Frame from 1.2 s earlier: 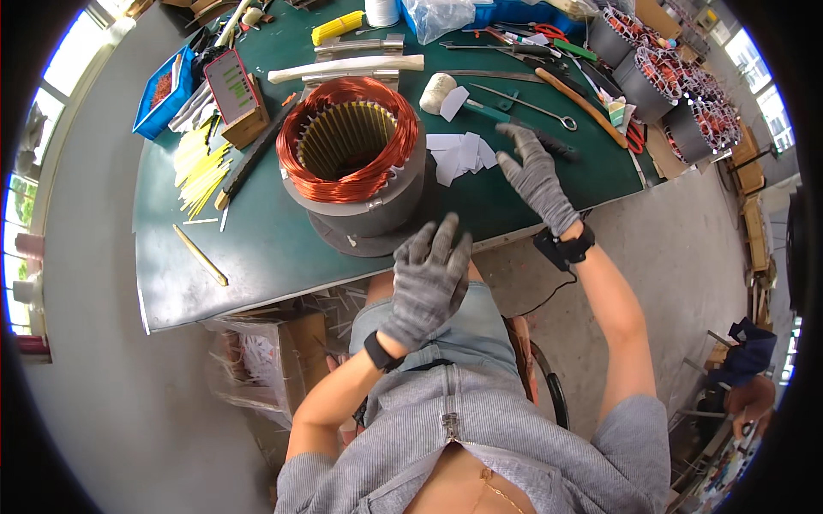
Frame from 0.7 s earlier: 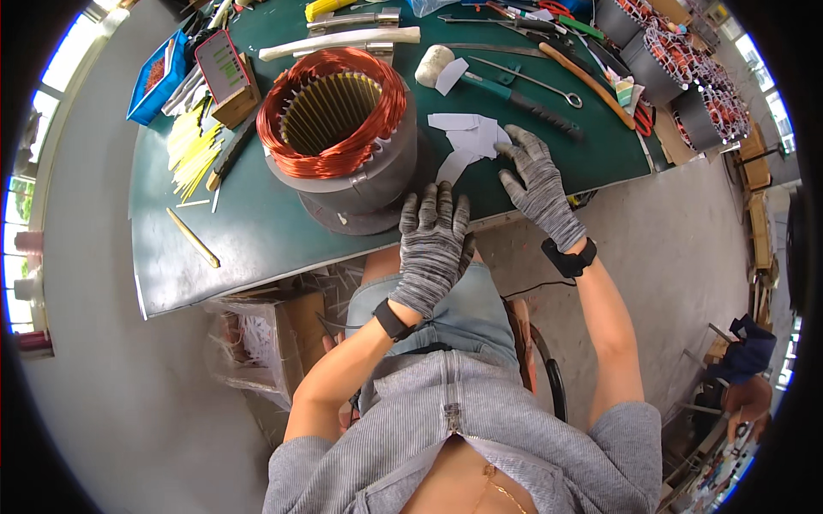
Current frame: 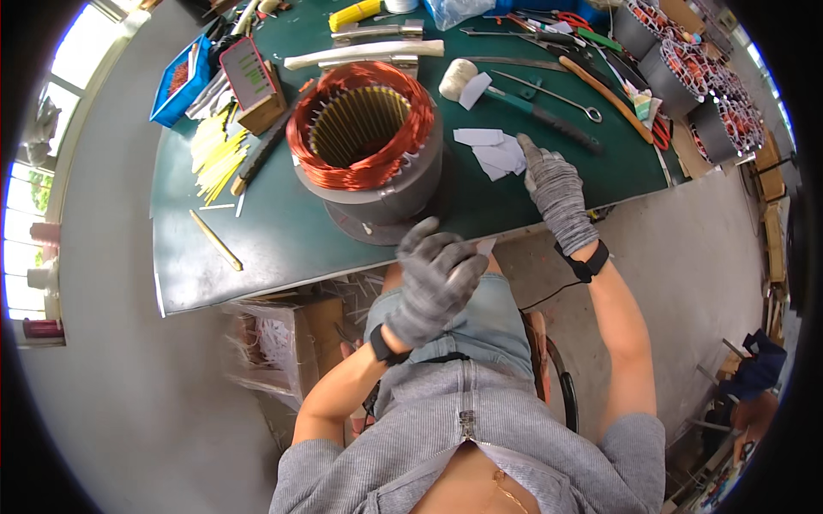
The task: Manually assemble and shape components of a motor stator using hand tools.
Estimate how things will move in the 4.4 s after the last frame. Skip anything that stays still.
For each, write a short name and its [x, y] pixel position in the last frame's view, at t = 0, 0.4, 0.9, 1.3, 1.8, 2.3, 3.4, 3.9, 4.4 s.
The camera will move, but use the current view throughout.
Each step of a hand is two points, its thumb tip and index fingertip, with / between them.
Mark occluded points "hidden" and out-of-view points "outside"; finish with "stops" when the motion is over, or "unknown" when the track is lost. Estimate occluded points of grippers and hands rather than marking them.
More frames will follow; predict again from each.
white insulation paper piece: [485, 247] hidden hidden hidden hidden hidden hidden hidden [299, 82]
white insulation paper piece: [518, 149] [520, 125] [453, 78] [413, 57] [423, 60] [422, 66] hidden hidden hidden
motor stator with copper windings: [366, 145] [366, 145] [366, 145] [382, 147] [380, 148] [380, 155] [384, 150] [381, 155] [377, 156]
left hand: [473, 268]/[481, 263] [335, 129]/[340, 112] [296, 66]/[296, 37] [350, 69]/[364, 62] [348, 67]/[365, 61] [338, 69]/[358, 62] [362, 55]/[370, 65] [350, 68]/[369, 64] [289, 95]/[288, 81]
right hand: [528, 172]/[522, 140] [531, 135]/[533, 123] [457, 62]/[452, 63] [400, 57]/[400, 58] [404, 57]/[405, 58] [402, 63]/[405, 62] [397, 53]/[393, 54] [387, 62]/[375, 67] [313, 42]/[303, 46]

